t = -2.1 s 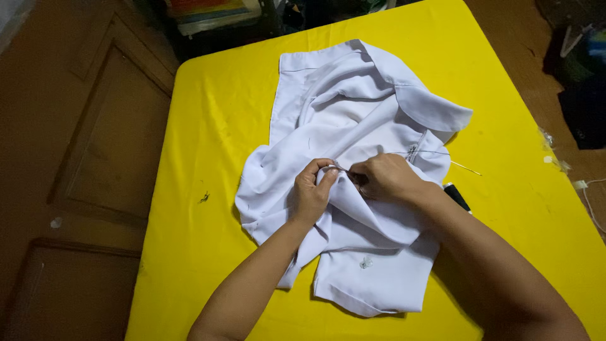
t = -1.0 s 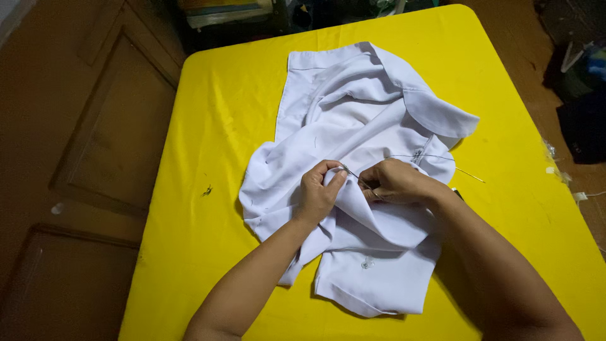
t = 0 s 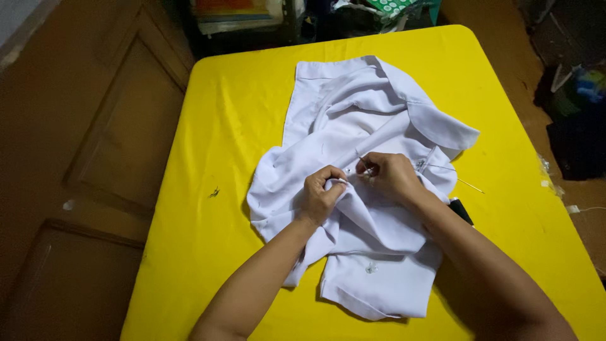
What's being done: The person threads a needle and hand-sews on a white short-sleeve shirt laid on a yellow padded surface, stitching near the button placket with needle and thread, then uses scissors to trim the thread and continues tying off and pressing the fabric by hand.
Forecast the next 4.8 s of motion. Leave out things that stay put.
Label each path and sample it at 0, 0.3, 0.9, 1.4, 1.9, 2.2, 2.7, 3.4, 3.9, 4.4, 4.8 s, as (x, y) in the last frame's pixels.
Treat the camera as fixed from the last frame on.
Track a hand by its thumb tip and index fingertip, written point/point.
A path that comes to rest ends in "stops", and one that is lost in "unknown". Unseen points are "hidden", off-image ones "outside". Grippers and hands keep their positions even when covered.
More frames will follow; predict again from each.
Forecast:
white short-sleeve shirt: (358, 184) (388, 211) (380, 207) (380, 208) (382, 208) (380, 210) (382, 232) (389, 219) stops
small metal scissors: (365, 166) (374, 187) (381, 173) (391, 171) (440, 253) (417, 264) (403, 221) (442, 199) (430, 200) (442, 200) (430, 202)
left hand: (344, 183)/(347, 180) (375, 207)/(377, 204) (369, 205)/(371, 202) (370, 204)/(373, 200) (374, 205)/(377, 201) (374, 204)/(376, 197) (383, 229)/(382, 223) (390, 221)/(387, 215) (390, 222)/(386, 217) (390, 223)/(389, 219) (390, 224)/(392, 221)
right hand: (364, 179)/(361, 167) (377, 197)/(372, 184) (373, 188)/(375, 171) (387, 181)/(392, 173) (430, 263)/(428, 252) (405, 275)/(408, 267) (388, 216)/(389, 211) (411, 204)/(422, 198) (402, 211)/(410, 204) (415, 203)/(429, 198) (403, 213)/(415, 207)

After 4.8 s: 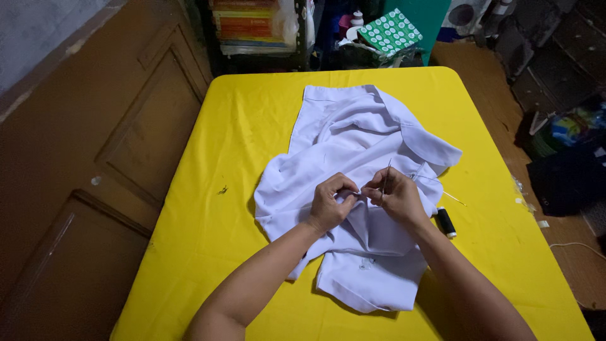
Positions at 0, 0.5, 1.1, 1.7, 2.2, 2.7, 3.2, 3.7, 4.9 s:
left hand: (354, 196)/(355, 192) (355, 196)/(356, 193) (359, 197)/(360, 194) (364, 193)/(362, 183) (357, 181)/(355, 180) (352, 176)/(352, 175) (290, 133)/(285, 137) (310, 149)/(312, 140) (335, 160)/(326, 160)
right hand: (366, 190)/(375, 185) (374, 184)/(386, 179) (372, 193)/(382, 183) (374, 184)/(384, 177) (372, 182)/(378, 176) (364, 196)/(362, 179) (366, 193)/(374, 183) (364, 193)/(372, 185) (367, 195)/(369, 175)

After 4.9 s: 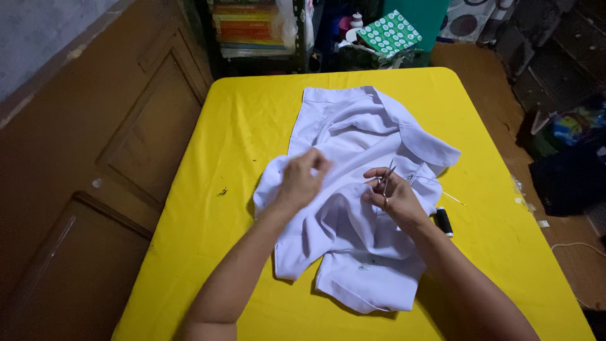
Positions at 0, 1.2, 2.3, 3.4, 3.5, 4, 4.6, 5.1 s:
small metal scissors: (386, 180) (419, 165) (396, 174) (378, 194) stops
left hand: (332, 162)/(323, 162) (352, 194)/(354, 170) (360, 194)/(362, 190) (360, 191)/(364, 192) (360, 191)/(363, 190) (361, 191)/(364, 192) (363, 196)/(365, 194) (361, 190)/(364, 190)
right hand: (365, 197)/(366, 177) (397, 185)/(397, 170) (380, 186)/(385, 177) (378, 208)/(384, 202) (377, 207)/(383, 201) (382, 211)/(385, 202) stops

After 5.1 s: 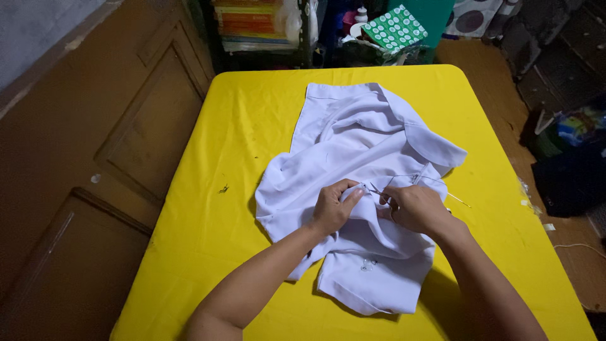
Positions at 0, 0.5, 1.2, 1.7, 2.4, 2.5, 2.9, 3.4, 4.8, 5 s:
right hand: (379, 214)/(384, 202) (381, 212)/(382, 203) (382, 207)/(380, 197) (379, 210)/(376, 199) (376, 213)/(378, 202) (376, 215)/(379, 204) (378, 210)/(376, 202) (374, 215)/(375, 203) (372, 199)/(371, 185) (372, 202)/(370, 187)

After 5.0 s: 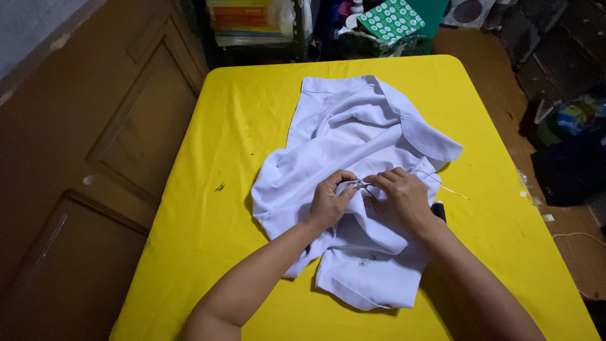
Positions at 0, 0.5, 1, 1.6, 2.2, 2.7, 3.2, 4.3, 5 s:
right hand: (369, 197)/(367, 182) (368, 198)/(365, 188) (365, 210)/(358, 203) (368, 212)/(364, 207) (368, 208)/(370, 206) (370, 215)/(364, 209) (369, 212)/(368, 207) (370, 215)/(371, 214) (368, 215)/(370, 212)

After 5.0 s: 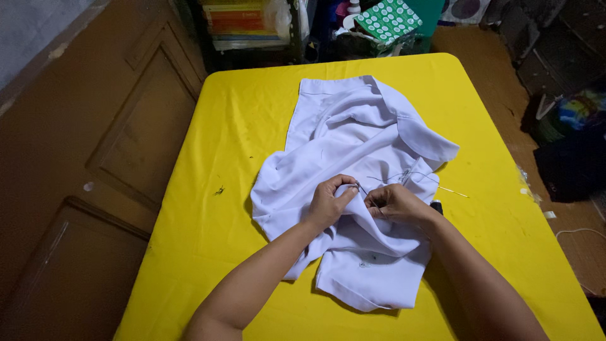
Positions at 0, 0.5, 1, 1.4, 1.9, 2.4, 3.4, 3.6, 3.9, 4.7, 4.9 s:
small metal scissors: (369, 198) (371, 198) (371, 197) (368, 196) (371, 195) (376, 192) (381, 178) (390, 175) (378, 180) (392, 206) (387, 219)
right hand: (366, 216)/(367, 213) (368, 217)/(367, 213) (367, 217)/(366, 213) (365, 214)/(367, 206) (367, 210)/(373, 203) (374, 201)/(383, 194) (363, 194)/(365, 188) (375, 192)/(377, 187) (364, 197)/(366, 191) (386, 228)/(386, 221) (384, 242)/(384, 233)

